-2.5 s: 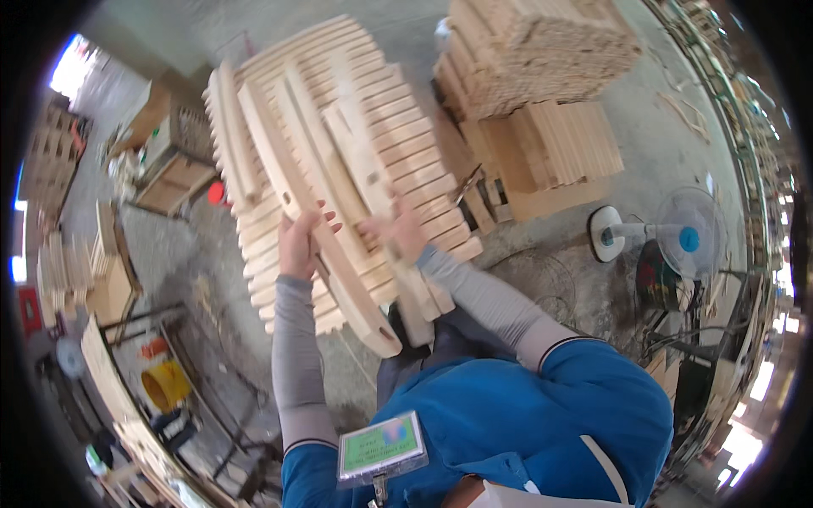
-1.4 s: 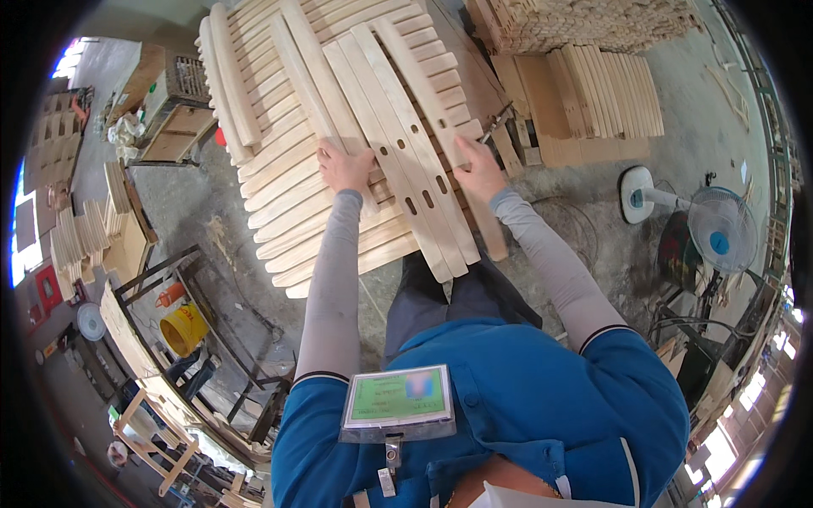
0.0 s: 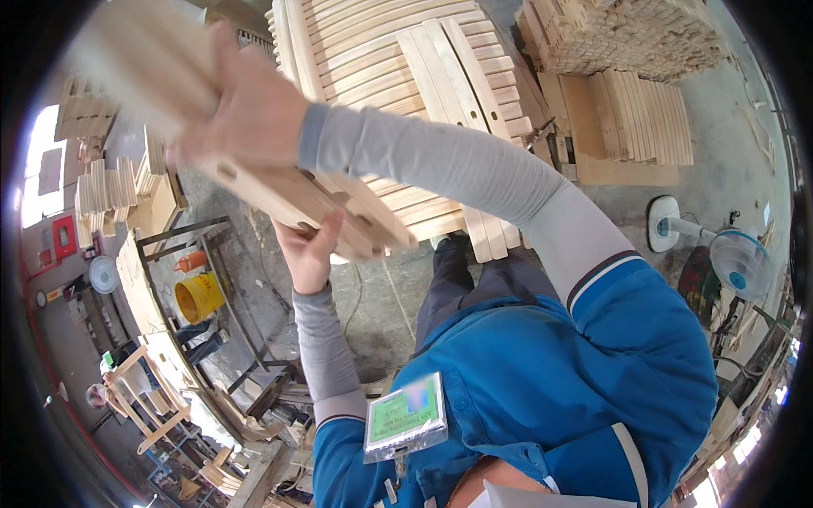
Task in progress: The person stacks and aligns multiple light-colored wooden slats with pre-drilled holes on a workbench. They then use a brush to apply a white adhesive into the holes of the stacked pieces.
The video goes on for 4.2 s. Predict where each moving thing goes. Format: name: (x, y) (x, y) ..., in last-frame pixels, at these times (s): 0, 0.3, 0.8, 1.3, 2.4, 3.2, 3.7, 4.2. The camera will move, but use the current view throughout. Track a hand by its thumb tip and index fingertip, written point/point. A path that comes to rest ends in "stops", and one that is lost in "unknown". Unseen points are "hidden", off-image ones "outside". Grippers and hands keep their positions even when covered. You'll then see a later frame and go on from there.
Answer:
curved slotted wooden slat: (296, 54) (296, 54) (296, 54) (296, 54) (283, 45) (235, 292) (324, 190) (378, 140)
curved slotted wooden slat: (300, 51) (300, 51) (300, 51) (300, 51) (301, 43) (252, 320) (358, 186) (398, 136)
curved slotted wooden slat: (260, 152) (420, 127) (504, 117) (424, 125) (410, 125) stops
curved slotted wooden slat: (231, 171) (352, 115) (424, 129) stops
left hand: (331, 218)/(304, 185) (387, 187)/(370, 153) (451, 179)/(420, 164) (432, 179)/(407, 148) (330, 92)/(292, 87) (180, 348)/(216, 300) (343, 211)/(341, 184) (401, 179)/(380, 148)
right hand: (190, 153)/(234, 41) (383, 49)/(396, 52) (506, 14)/(493, 20) (430, 45)/(421, 52) (418, 139)/(417, 115) (290, 267)/(237, 210) (331, 145)/(330, 142) (417, 218)/(416, 213)

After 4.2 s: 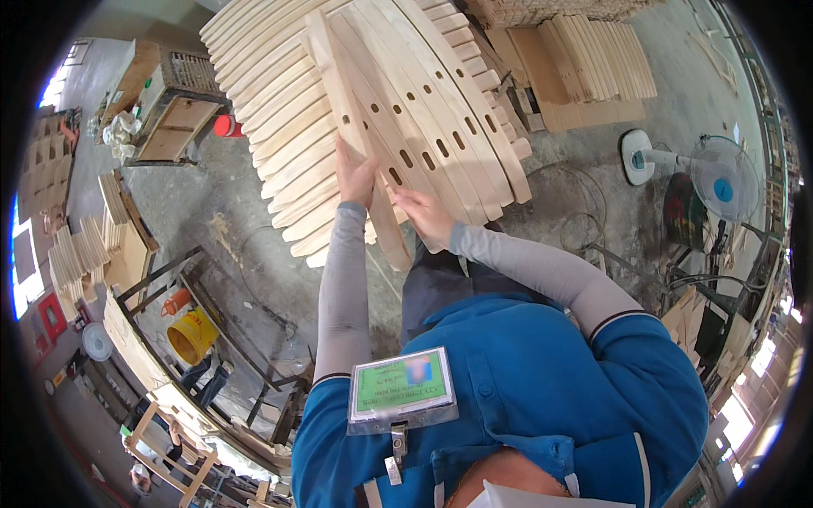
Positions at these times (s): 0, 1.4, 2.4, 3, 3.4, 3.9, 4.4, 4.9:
glue gun with long nozzle: (506, 85) (506, 85) (611, 127) (540, 261) (491, 244) (463, 192) (478, 255) (539, 252)
curved slotted wooden slat: (344, 117) hidden (359, 93) (341, 124) stops
left hand: (374, 157)/(344, 130) (443, 77)/(415, 55) (444, 78)/(428, 55) (387, 159)/(354, 152) (389, 160)/(356, 148) (406, 158)/(351, 144) (378, 154)/(352, 140) (447, 184)/(429, 151)
right hand: (400, 195)/(397, 190) (492, 120)/(494, 122) (607, 151)/(592, 149) (539, 269)/(532, 276) (499, 246)/(498, 256) (470, 192)/(472, 205) (494, 249)/(498, 259) (551, 258)/(548, 268)

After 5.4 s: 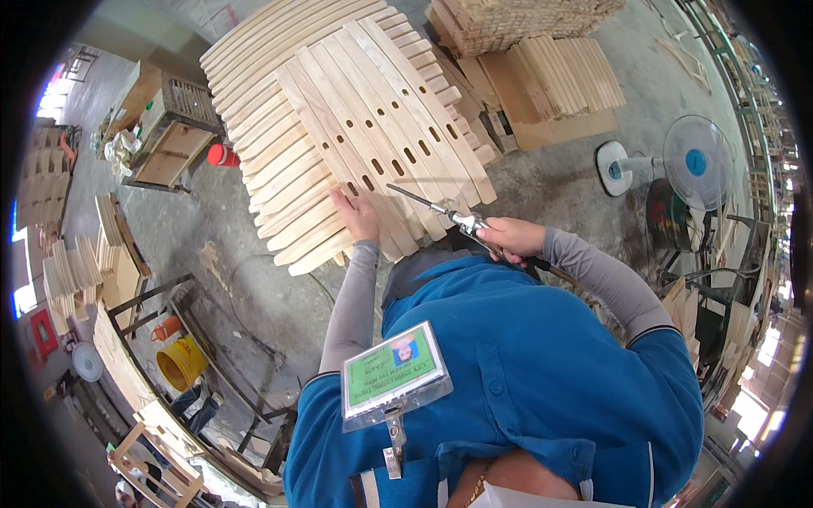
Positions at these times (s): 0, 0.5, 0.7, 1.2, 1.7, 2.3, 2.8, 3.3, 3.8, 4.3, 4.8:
glue gun with long nozzle: (467, 224) (535, 195) (527, 191) (497, 218) (504, 207) (544, 186) (440, 2) (395, 23) (403, 33) stops
curved slotted wooden slat: (320, 137) (322, 138) (322, 138) (312, 149) (322, 135) (321, 137) (321, 137) (322, 144) (302, 159) (312, 168) (344, 197)
curved slotted wooden slat: (335, 132) (335, 132) (335, 132) (335, 132) (335, 132) (335, 132) (335, 132) (336, 142) (317, 153) (326, 159) (337, 181)
curved slotted wooden slat: (346, 117) (346, 117) (346, 117) (346, 117) (346, 117) (346, 117) (346, 117) (347, 124) (329, 134) (334, 148) (337, 171)
left hand: (355, 196)/(333, 186) (418, 185)/(398, 163) (440, 181)/(431, 156) (351, 198)/(348, 193) (354, 190)/(350, 192) (450, 154)/(419, 127) (387, 194)/(355, 189) (376, 256)/(394, 236) (335, 272)/(341, 267) (352, 156)/(304, 148) (373, 201)/(317, 232)
right hand: (480, 234)/(489, 247) (543, 206)/(546, 219) (546, 201)/(550, 214) (517, 222)/(524, 236) (519, 217)/(523, 231) (558, 194)/(560, 208) (445, 38)/(444, 38) (396, 38)/(397, 24) (452, 84)/(458, 75) (454, 102)/(455, 93) (347, 178)/(332, 198)

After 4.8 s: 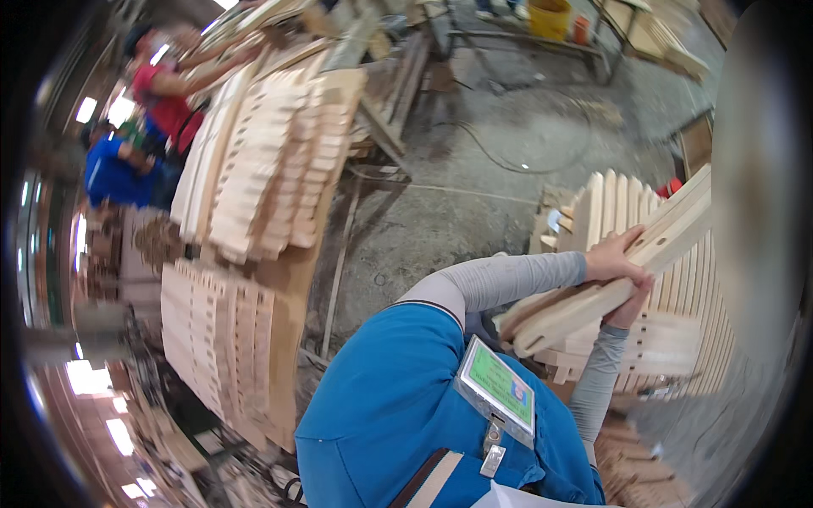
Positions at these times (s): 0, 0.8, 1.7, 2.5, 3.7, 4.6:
curved slotted wooden slat: (629, 260) (314, 198) (235, 149) hidden hidden (219, 146)
curved slotted wooden slat: (638, 264) (323, 169) (227, 145) hidden hidden (209, 143)
curved slotted wooden slat: (645, 271) (286, 147) (216, 138) hidden hidden (195, 142)
curved slotted wooden slat: (643, 315) (643, 315) (643, 315) (643, 315) (606, 303) (302, 156)
curved slotted wooden slat: (643, 329) (643, 329) (643, 329) (643, 329) (623, 308) (285, 146)
curved slotted wooden slat: (640, 342) (640, 342) (640, 342) (640, 342) (638, 309) (273, 134)
curved slotted wooden slat: hidden hidden hidden (636, 365) (665, 381) hidden
left hand: (640, 281)/(635, 227) (293, 197)/(286, 138) (240, 163)/(224, 140) (528, 267)/(517, 272) (598, 299)/(636, 322) (307, 172)/(280, 115)
right hand: (653, 276)/(639, 254) (456, 103)/(426, 116) (519, 196)/(504, 196) (590, 360)/(605, 369) (642, 327)/(629, 304) (638, 327)/(649, 342)

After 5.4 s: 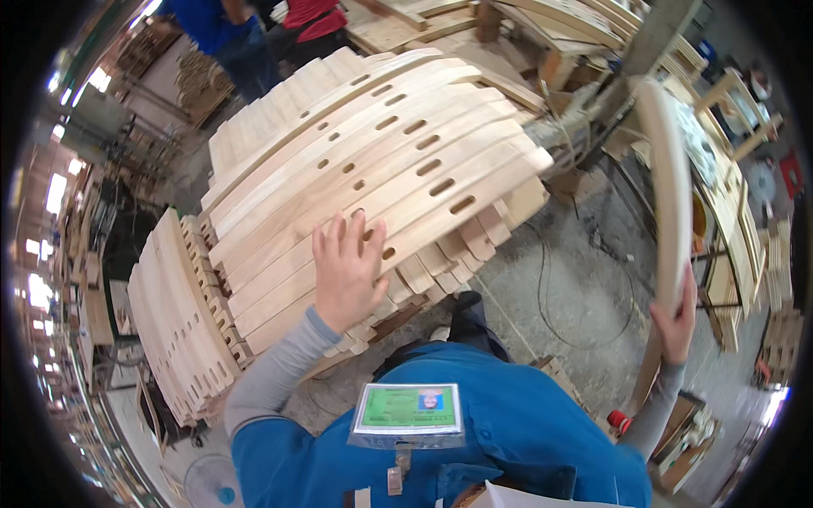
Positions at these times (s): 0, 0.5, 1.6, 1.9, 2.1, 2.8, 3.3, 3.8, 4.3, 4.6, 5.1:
curved slotted wooden slat: (315, 170) (315, 170) (315, 170) (308, 133) (312, 158) stops
curved slotted wooden slat: (379, 258) (373, 241) stops
curved slotted wooden slat: (361, 237) (357, 221) stops
curved slotted wooden slat: (349, 220) (345, 203) stops
curved slotted wooden slat: (664, 222) (314, 80) (302, 124) (300, 136) (302, 141) (302, 141) hidden hidden hidden hidden hidden
curved slotted wooden slat: (680, 222) (306, 64) (293, 119) (292, 131) (299, 130) (299, 130) hidden hidden hidden hidden hidden
left hand: (381, 276)/(379, 226) (400, 293)/(375, 240) (199, 191)/(187, 196) (176, 201)/(194, 193) (182, 193)/(206, 182) (298, 126)/(297, 125) (296, 113)/(295, 119) (294, 110)/(288, 119) (227, 128)/(229, 127) (278, 126)/(274, 124) (342, 184)/(339, 193)
right hand: (656, 311)/(686, 268) (352, 67)/(314, 57) (431, 25)/(429, 22) (435, 16)/(412, 36) (427, 22)/(415, 38) (389, 95)/(380, 78) stops

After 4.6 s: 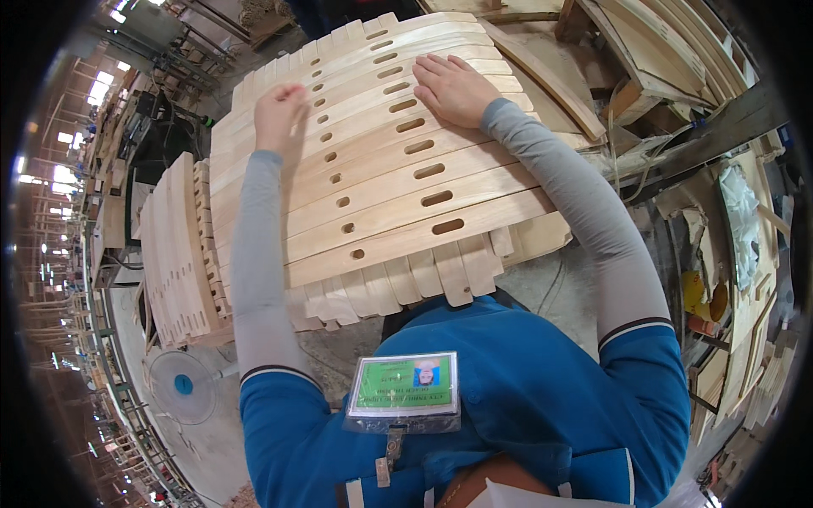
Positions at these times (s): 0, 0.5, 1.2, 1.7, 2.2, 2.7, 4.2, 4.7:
left hand: (297, 93)/(295, 89) (344, 176)/(341, 183) (344, 230)/(341, 226) (301, 210)/(306, 218) (407, 99)/(405, 90) (402, 90)/(407, 85) (266, 288)/(264, 288) (303, 416)/(311, 420)
right hand: (419, 89)/(418, 64) (422, 87)/(422, 64) (428, 86)/(427, 63) (422, 86)/(420, 64) (433, 76)/(425, 58) (424, 92)/(415, 74) (445, 76)/(437, 63) (313, 234)/(285, 221)

